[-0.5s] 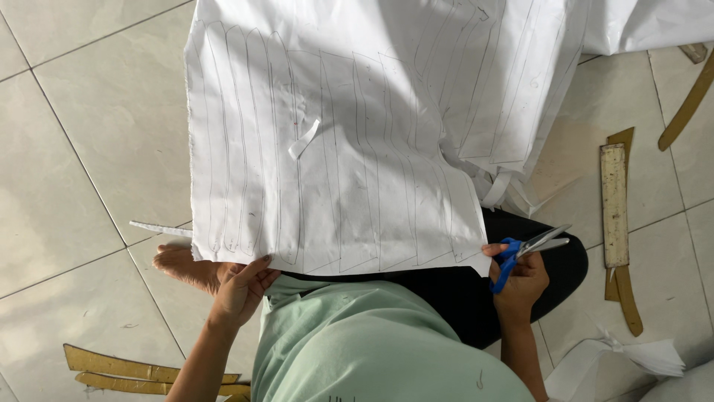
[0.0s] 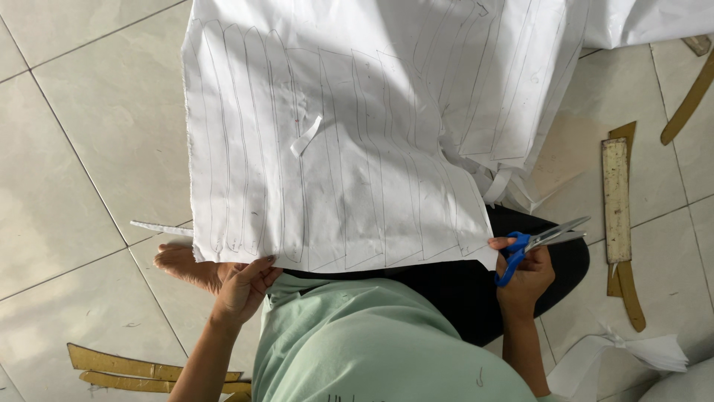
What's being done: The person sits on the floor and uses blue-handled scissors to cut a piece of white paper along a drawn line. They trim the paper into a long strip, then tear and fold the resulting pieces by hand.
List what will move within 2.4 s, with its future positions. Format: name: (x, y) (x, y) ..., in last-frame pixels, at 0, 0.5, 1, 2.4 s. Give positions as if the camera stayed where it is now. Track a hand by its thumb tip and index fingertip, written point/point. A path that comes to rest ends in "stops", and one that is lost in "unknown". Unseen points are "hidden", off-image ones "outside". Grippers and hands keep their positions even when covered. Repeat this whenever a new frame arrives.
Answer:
large white paper sheet with drawn lines: (355, 148) (363, 139) (394, 113) (412, 97)
blue-handled scissors: (529, 245) (553, 240) (658, 187) (472, 266)
left hand: (269, 260)/(269, 259) (265, 240)/(283, 231) (363, 223)/(362, 217) (451, 208)/(454, 201)
right hand: (488, 245)/(509, 242) (505, 240)/(527, 238) (591, 183)/(623, 188) (465, 298)/(454, 291)

